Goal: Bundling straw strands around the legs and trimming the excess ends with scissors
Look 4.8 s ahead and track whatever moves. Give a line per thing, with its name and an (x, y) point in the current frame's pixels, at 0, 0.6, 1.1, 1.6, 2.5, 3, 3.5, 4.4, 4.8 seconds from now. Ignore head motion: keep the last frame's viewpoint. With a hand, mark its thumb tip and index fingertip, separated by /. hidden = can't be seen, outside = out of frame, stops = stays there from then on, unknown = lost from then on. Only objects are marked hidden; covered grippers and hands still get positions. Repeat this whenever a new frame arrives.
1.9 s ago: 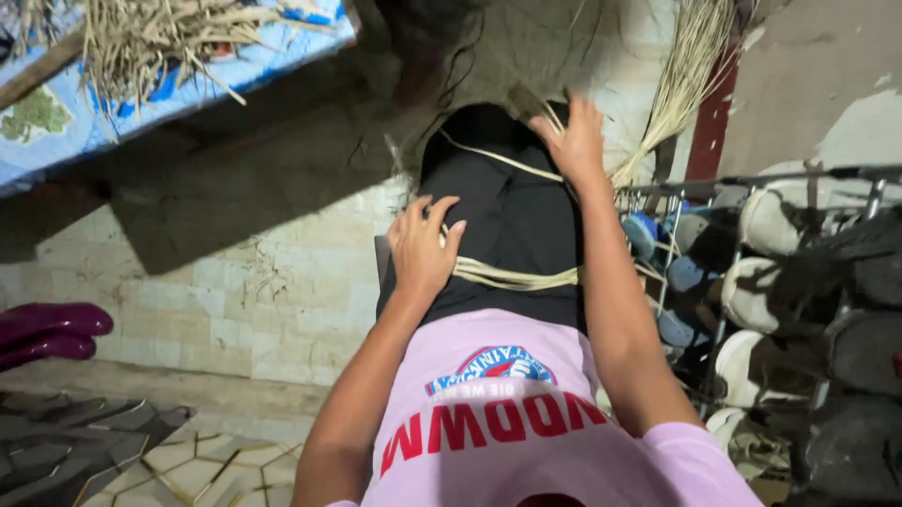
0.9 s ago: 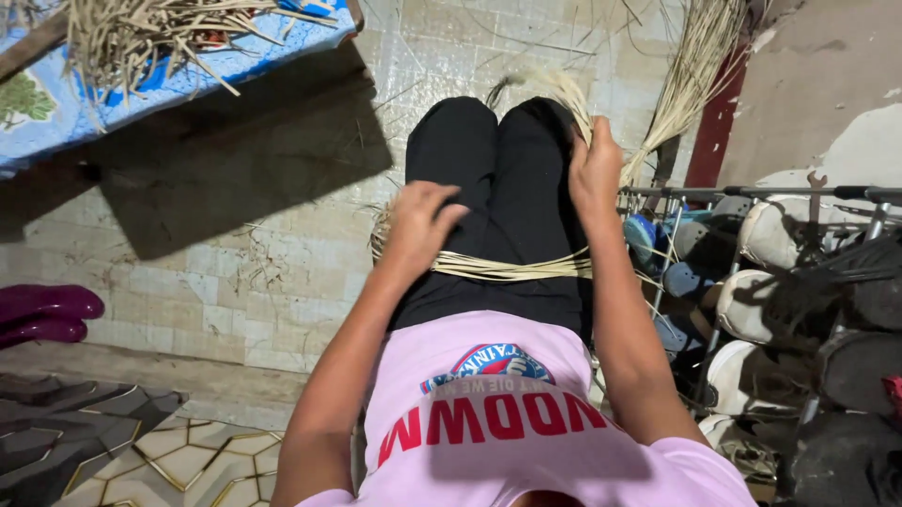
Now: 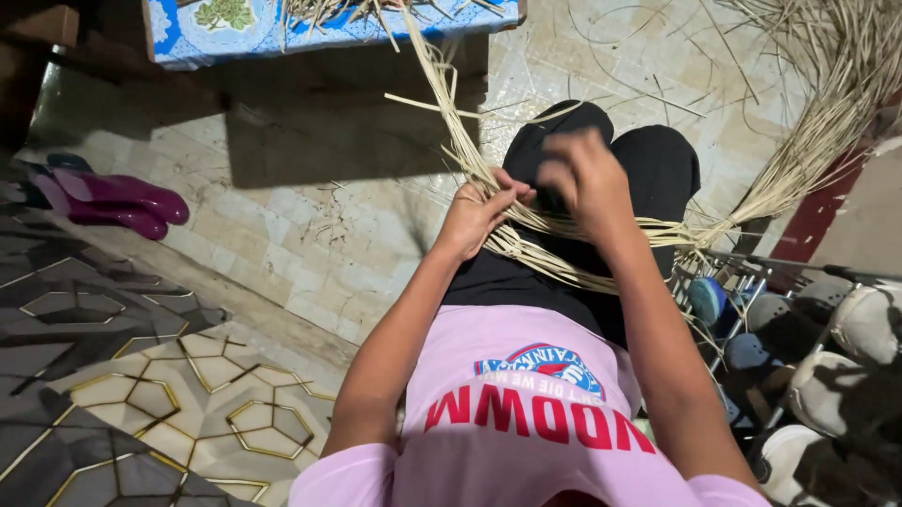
long loose bundle of straw: (528, 214) (519, 212) (525, 198) (531, 194) (554, 186) stops
single long straw strand: hidden hidden hidden (635, 202) (588, 173) (524, 159) (549, 174) (599, 206) (615, 178)
left hand: (513, 191)/(509, 181) (477, 181)/(471, 175) (440, 163)/(433, 153) (390, 143)/(403, 145) (502, 177)/(507, 183) (138, 145)/(143, 142) (7, 245)/(21, 212) (528, 225)/(529, 226) (492, 225)/(493, 224)
right hand: (535, 180)/(544, 147) (603, 173)/(603, 156) (852, 227)/(850, 199) (712, 225)/(706, 206) (695, 177)/(673, 182) outside unknown

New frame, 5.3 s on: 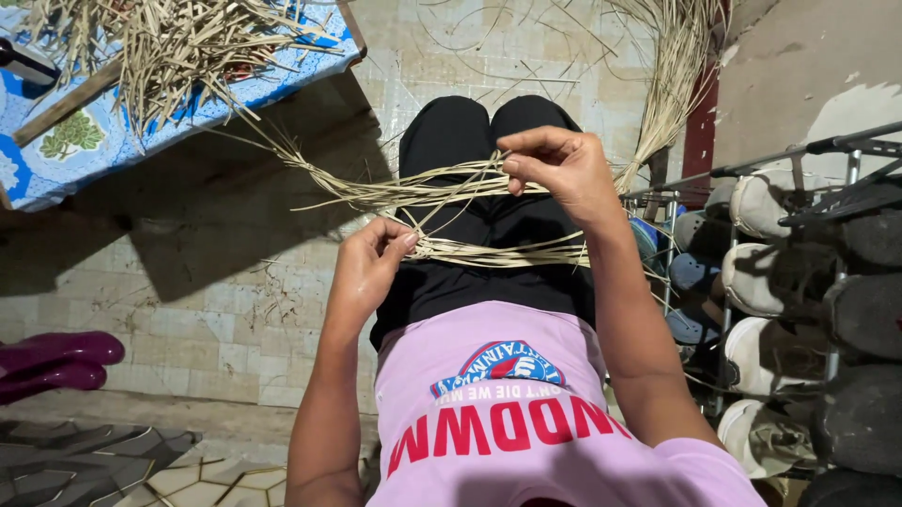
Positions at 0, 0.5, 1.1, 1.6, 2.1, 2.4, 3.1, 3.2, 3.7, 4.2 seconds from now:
tied bundle of straw: (486, 255) (486, 255) (486, 255) (486, 255) (486, 255) (486, 255) (486, 255) (486, 255) (427, 247) (428, 251)
single long straw strand: (465, 200) (504, 180) (499, 175) (516, 135) (435, 168) (441, 173) (349, 186) (281, 206) (402, 242) (407, 244)
left hand: (414, 237)/(415, 238) (316, 287)/(312, 285) (189, 239)/(194, 238) (352, 195)/(343, 180) (425, 179)/(417, 157) (449, 194)/(448, 176) (145, 218)/(166, 226) (43, 270)/(47, 255) (375, 241)/(374, 240) (403, 248)/(402, 247)
right hand: (508, 167)/(508, 144) (703, 83)/(707, 73) (848, 109)/(830, 110) (783, 100)/(806, 106) (443, 180)/(437, 172) (445, 174)/(439, 168) (470, 159)/(465, 160) (454, 179)/(452, 180) (417, 233)/(419, 231) (415, 238)/(416, 234)

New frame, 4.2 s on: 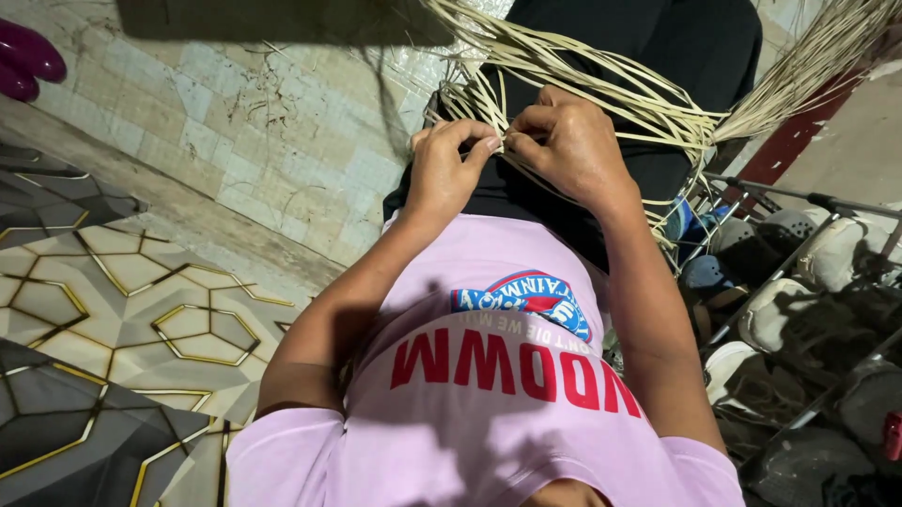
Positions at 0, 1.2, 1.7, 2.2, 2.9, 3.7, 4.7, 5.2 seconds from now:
single long straw strand: (502, 144) (507, 138) (505, 138) (510, 142) (626, 130) (559, 111) (573, 159) (554, 193)
right hand: (516, 142)/(519, 136) (524, 130)/(530, 134) (512, 130)/(519, 129) (516, 157)/(528, 161) outside/(812, 4) (515, 155)/(513, 154) (529, 149)/(536, 148) (514, 174)/(520, 178)

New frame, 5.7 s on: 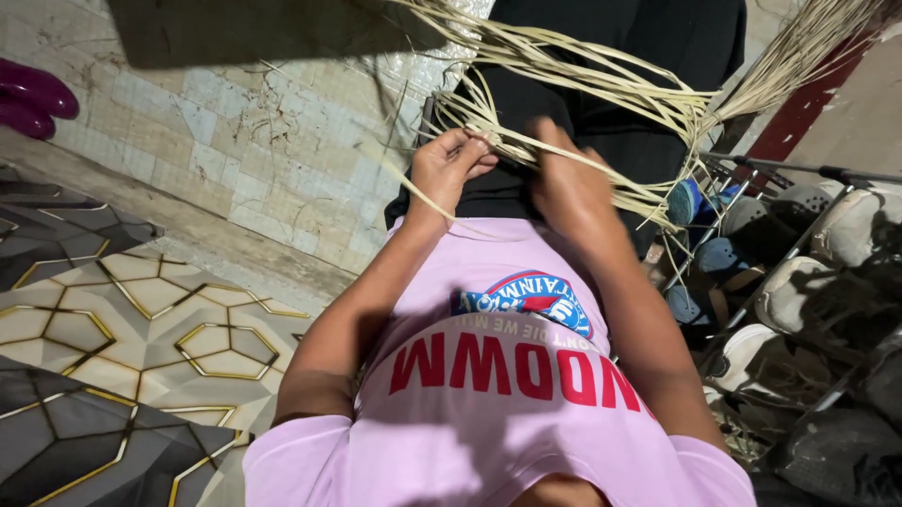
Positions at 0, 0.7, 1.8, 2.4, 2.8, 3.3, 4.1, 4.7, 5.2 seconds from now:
single long straw strand: (543, 146) (626, 143) (371, 75) (492, 143) hidden hidden hidden hidden hidden
left hand: (484, 143)/(486, 140) (487, 146)/(489, 143) (314, 48)/(236, 14) (485, 137)/(478, 126) (483, 142)/(477, 138) (488, 137)/(477, 141) (482, 142)/(479, 145) (487, 150)/(488, 142) (484, 145)/(490, 140)
right hand: (548, 191)/(535, 137) (606, 232)/(632, 158) (517, 160)/(515, 147) (523, 167)/(508, 149) (523, 163)/(512, 150) (521, 154)/(513, 148) (515, 146)/(516, 145) (514, 143)/(519, 140) (508, 144)/(505, 137)

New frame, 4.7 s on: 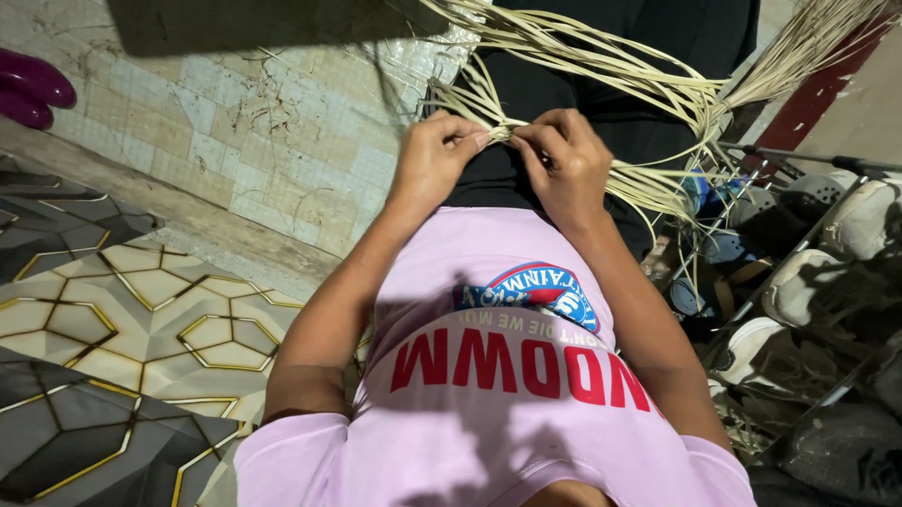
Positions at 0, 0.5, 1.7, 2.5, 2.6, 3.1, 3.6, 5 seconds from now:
single long straw strand: hidden hidden hidden (468, 142) (465, 139) (471, 139) (523, 100) (518, 92)
right hand: (513, 136)/(517, 133) (506, 137)/(503, 130) (512, 133)/(502, 138) (497, 163)/(501, 165) (501, 171)/(498, 171) (485, 187)/(493, 181) (514, 155)/(521, 145) (516, 156)/(520, 145)

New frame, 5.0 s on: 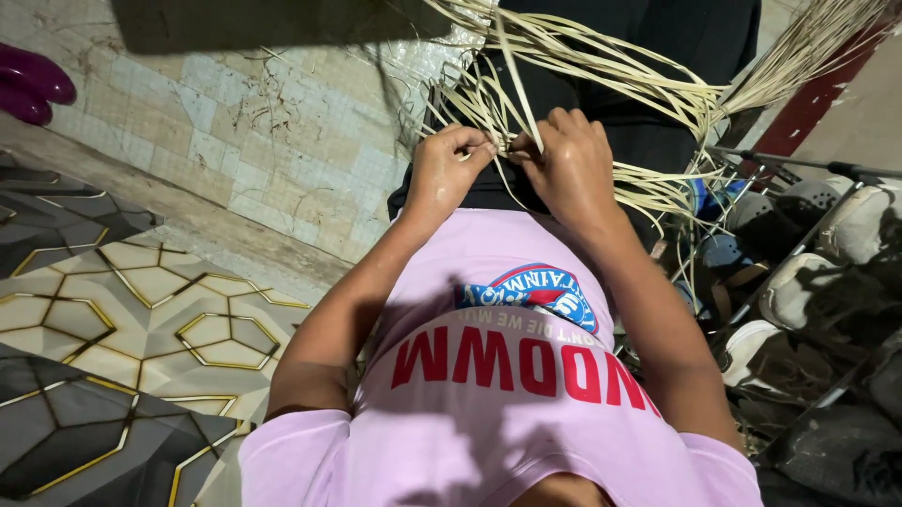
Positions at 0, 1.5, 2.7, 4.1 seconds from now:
tied bundle of straw: (541, 158) (537, 163) (537, 167) (562, 202)
single long straw strand: (521, 96) (464, 181) (451, 164) hidden
left hand: (493, 154)/(493, 148) (493, 142)/(491, 148) (501, 149)/(483, 154) (486, 170)/(463, 164)
right hand: (519, 158)/(523, 148) (490, 174)/(513, 140) (517, 173)/(510, 155) (697, 121)/(701, 116)

